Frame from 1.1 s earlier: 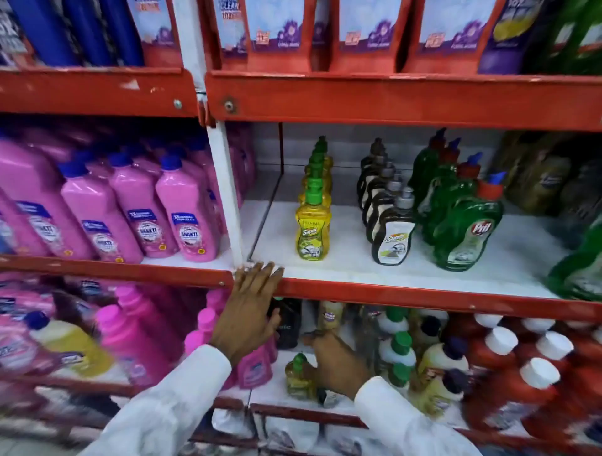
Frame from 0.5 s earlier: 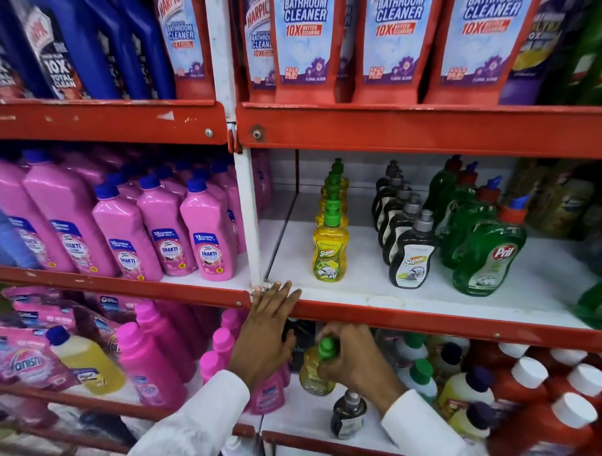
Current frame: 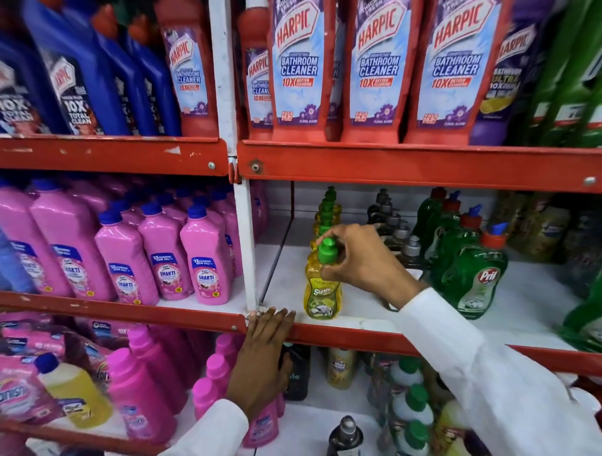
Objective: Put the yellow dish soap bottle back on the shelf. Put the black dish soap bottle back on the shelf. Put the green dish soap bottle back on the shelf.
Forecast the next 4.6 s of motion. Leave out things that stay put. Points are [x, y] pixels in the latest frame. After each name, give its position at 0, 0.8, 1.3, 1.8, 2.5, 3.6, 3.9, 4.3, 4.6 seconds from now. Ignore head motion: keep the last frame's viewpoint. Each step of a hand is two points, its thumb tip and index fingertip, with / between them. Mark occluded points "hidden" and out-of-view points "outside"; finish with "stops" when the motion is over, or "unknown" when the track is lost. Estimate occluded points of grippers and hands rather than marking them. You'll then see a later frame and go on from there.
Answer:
black dish soap bottle with grey cap: [345, 442] [345, 442] [347, 447] [441, 324] [412, 297] [404, 293] stops
green Pril dish soap bottle: [586, 322] [586, 322] [586, 322] [586, 322] [586, 322] outside [601, 290] [500, 292] [506, 299]
left hand: [288, 355]/[295, 310] [314, 371]/[304, 322] [322, 376]/[305, 320] [366, 366]/[363, 329] [387, 369]/[377, 330] [420, 372]/[408, 334] [419, 376]/[409, 334] [418, 381]/[413, 335] [423, 373]/[416, 334]
right hand: [320, 275]/[319, 246] [359, 379]/[357, 354] [345, 437]/[342, 419] [431, 306]/[433, 273] [403, 273]/[406, 253] [577, 301]/outside [542, 291]/[594, 283] [458, 295]/[494, 284] [463, 305]/[502, 287]

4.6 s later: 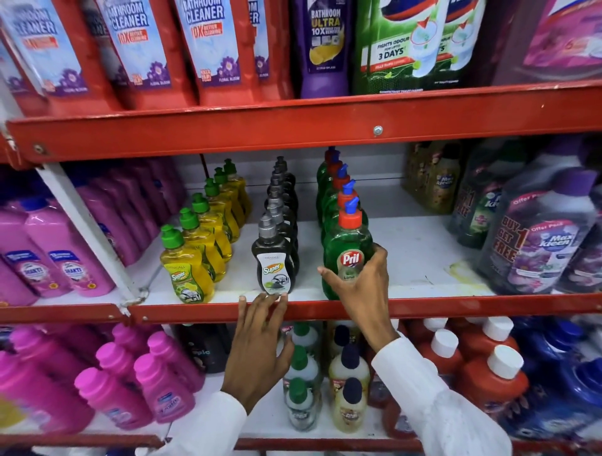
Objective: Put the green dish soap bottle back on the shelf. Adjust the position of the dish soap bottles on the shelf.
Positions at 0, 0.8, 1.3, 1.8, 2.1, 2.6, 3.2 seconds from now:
yellow dish soap bottle with green cap: [185, 270] [185, 270] [185, 270] [185, 270] [185, 270] [185, 270] [207, 275]
black dish soap bottle with grey cap: [273, 262] [273, 262] [273, 262] [270, 263] [268, 266] [248, 272] [248, 272]
left hand: [290, 336]/[285, 300] [340, 294]/[333, 270] [306, 283]/[303, 266] [267, 283]/[262, 262] [268, 285]/[264, 267] [256, 289]/[250, 267] [190, 296]/[195, 276]
right hand: [319, 268]/[362, 245] [363, 286]/[368, 265] [364, 286]/[385, 267] [287, 283]/[288, 264] [288, 283]/[291, 270] [289, 284]/[298, 269] [221, 295]/[220, 279]

